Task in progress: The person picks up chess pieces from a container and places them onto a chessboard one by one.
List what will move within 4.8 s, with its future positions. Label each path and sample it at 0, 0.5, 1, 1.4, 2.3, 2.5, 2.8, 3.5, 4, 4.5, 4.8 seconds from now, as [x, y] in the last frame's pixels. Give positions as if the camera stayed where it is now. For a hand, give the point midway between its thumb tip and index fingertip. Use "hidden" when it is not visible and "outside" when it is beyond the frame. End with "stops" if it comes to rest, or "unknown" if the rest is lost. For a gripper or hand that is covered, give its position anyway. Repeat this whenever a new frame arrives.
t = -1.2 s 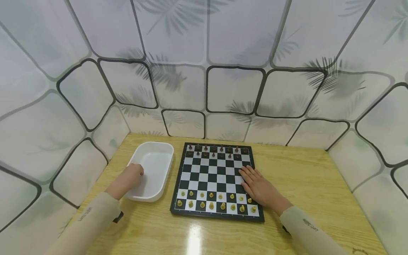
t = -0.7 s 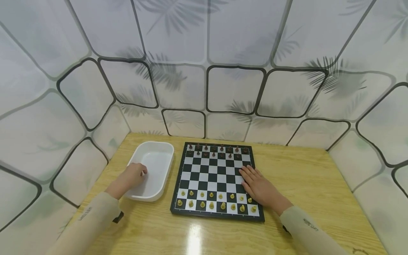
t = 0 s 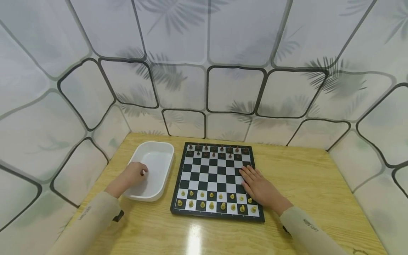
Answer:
dark brown chess pawn: [144, 172] [148, 167] [149, 164] [156, 159] [179, 151] [185, 149] [195, 148] [216, 146] [230, 147] [239, 149] [243, 151]
left hand: [146, 174] [151, 169] [151, 165] [158, 161] [181, 152] [188, 150] [197, 149] [218, 148] [232, 150] [241, 150] [245, 152]

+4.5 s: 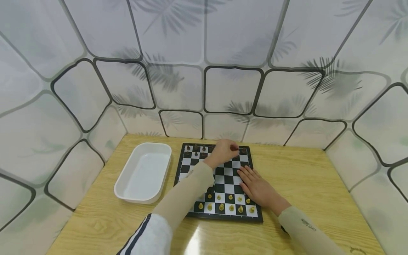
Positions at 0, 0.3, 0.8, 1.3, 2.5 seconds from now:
dark brown chess pawn: [237, 149] [241, 151] [244, 153] stops
left hand: [239, 150] [243, 152] [246, 154] stops

